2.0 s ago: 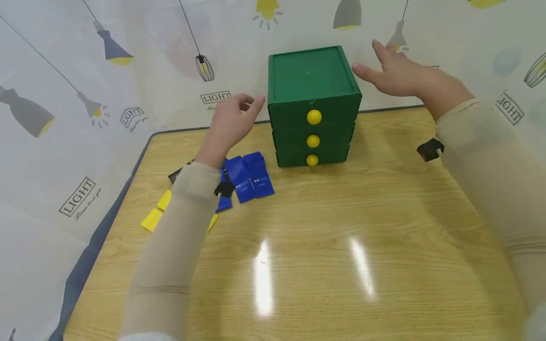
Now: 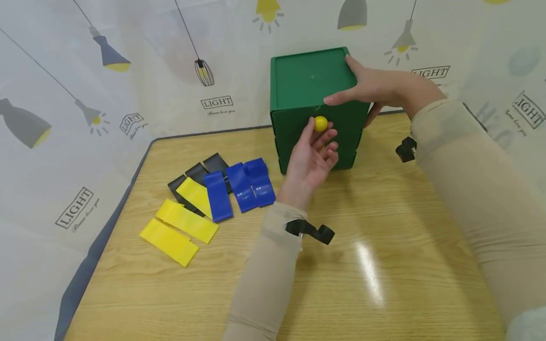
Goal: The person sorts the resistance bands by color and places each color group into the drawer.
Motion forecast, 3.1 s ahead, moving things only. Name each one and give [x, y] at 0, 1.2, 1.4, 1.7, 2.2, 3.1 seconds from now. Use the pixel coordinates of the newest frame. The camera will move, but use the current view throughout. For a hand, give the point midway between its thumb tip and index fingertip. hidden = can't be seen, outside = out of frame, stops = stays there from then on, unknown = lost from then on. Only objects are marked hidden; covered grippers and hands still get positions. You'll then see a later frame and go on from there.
green drawer with yellow knob: [320, 117] [324, 135] [325, 137] [325, 142] [325, 143] [328, 149]
left hand: [320, 123] [323, 149] [324, 154] [326, 161] [325, 164] [322, 185]

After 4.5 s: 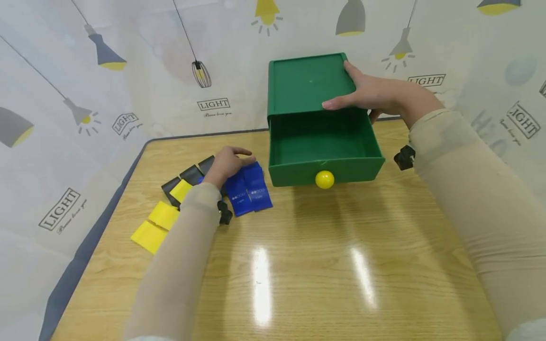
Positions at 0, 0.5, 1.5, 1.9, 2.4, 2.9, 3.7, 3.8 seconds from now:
blue resistance band: [257, 187] [258, 187] [255, 180] [253, 170] [242, 137] [243, 129] [249, 147] [263, 152]
left hand: [255, 157] [255, 163] [248, 160] [245, 148] [236, 116] [234, 105] [238, 100] [253, 103]

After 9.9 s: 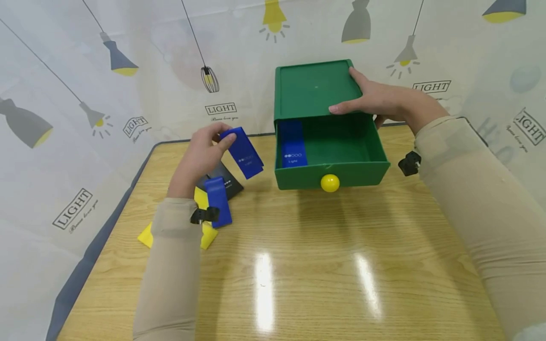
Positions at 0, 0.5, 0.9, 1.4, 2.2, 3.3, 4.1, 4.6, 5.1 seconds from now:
blue resistance band: [244, 152] [240, 146] [235, 142] [233, 148] [294, 155] [324, 151] [317, 143] stops
left hand: [238, 137] [234, 127] [228, 120] [226, 122] [289, 123] [319, 129] [315, 122] [274, 121] [213, 161]

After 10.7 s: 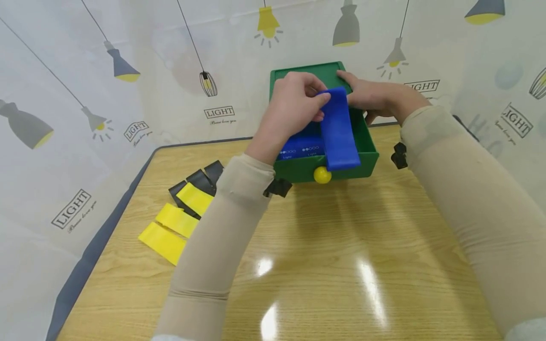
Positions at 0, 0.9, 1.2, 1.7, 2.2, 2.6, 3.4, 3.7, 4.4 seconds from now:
blue resistance band: [339, 131] [330, 140] [330, 140] [336, 142] [337, 143] [336, 140] [339, 140] [355, 127] [333, 137]
left hand: [327, 98] [325, 110] [328, 118] [320, 146] [322, 138] [323, 138] [334, 136] [336, 125] [322, 129]

